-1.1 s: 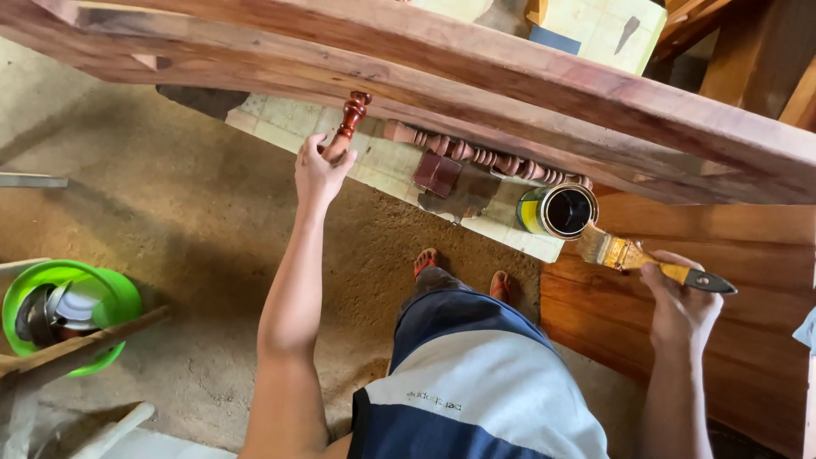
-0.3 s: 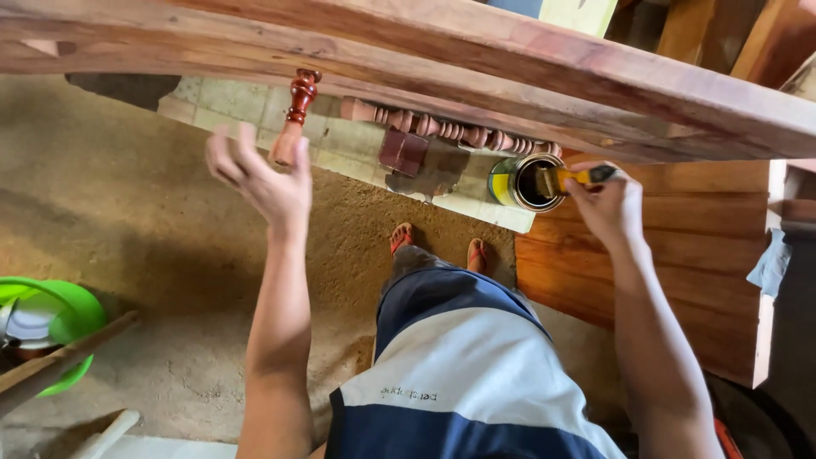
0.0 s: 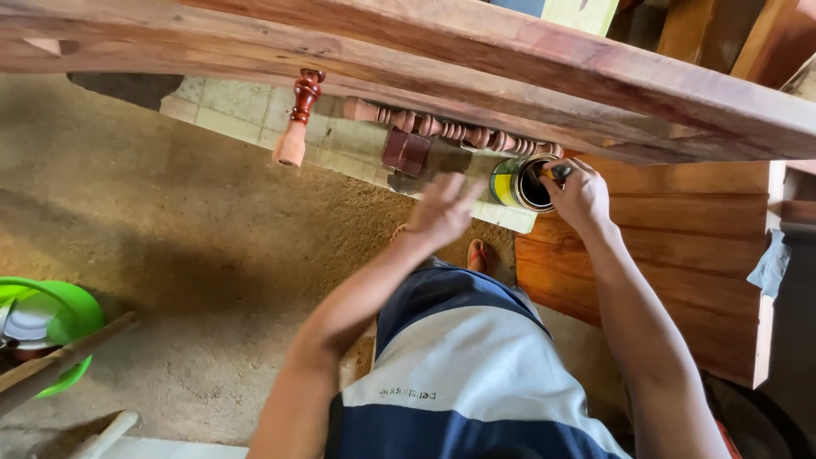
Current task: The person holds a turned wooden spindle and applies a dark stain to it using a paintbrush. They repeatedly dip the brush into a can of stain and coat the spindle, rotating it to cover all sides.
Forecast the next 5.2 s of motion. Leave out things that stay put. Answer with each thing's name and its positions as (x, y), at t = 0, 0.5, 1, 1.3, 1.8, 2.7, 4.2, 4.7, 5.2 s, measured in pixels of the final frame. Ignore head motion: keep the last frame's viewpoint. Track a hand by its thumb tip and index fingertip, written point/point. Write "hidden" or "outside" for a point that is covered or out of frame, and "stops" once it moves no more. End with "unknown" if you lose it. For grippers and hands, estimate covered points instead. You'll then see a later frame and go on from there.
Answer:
yellow-handled paintbrush: (555, 173) (593, 178) (610, 190) (645, 195) (608, 259) (606, 265) (795, 322) (727, 305) (710, 323)
pale turned wooden spindle: (454, 131) (454, 131) (454, 131) (454, 131) (456, 138) (451, 147) (588, 267) (519, 258) (514, 263)
left hand: (466, 200)/(479, 177) (493, 212)/(515, 190) (498, 211)/(517, 184) (499, 210)/(517, 186) (449, 138)/(448, 130) (417, 159)/(421, 144) (597, 290)/(579, 314) (541, 275)/(526, 298) (531, 276)/(518, 289)
right hand: (545, 183)/(547, 171) (590, 175)/(598, 172) (609, 186)/(610, 185) (649, 189)/(657, 188) (625, 259)/(633, 255) (631, 269)/(627, 260) (798, 334)/(807, 325) (714, 317)/(710, 308) (693, 333)/(692, 313)

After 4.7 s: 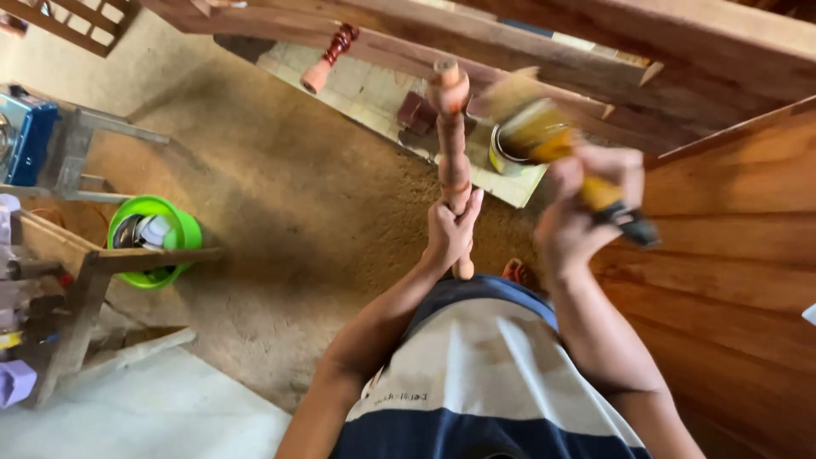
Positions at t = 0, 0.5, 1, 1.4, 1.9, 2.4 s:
yellow-handled paintbrush: (567, 156) (545, 168) (485, 176) (575, 139) (484, 173) (484, 170)
left hand: (480, 197)/(465, 221) (471, 197)/(462, 214) (465, 194)/(457, 199) (472, 192)/(465, 208) (470, 197)/(462, 210) (469, 191)/(461, 198)
right hand: (548, 162)/(559, 166) (517, 167)/(537, 165) (520, 206)/(515, 197) (564, 141)/(585, 141) (510, 165)/(527, 162) (498, 165)/(519, 167)

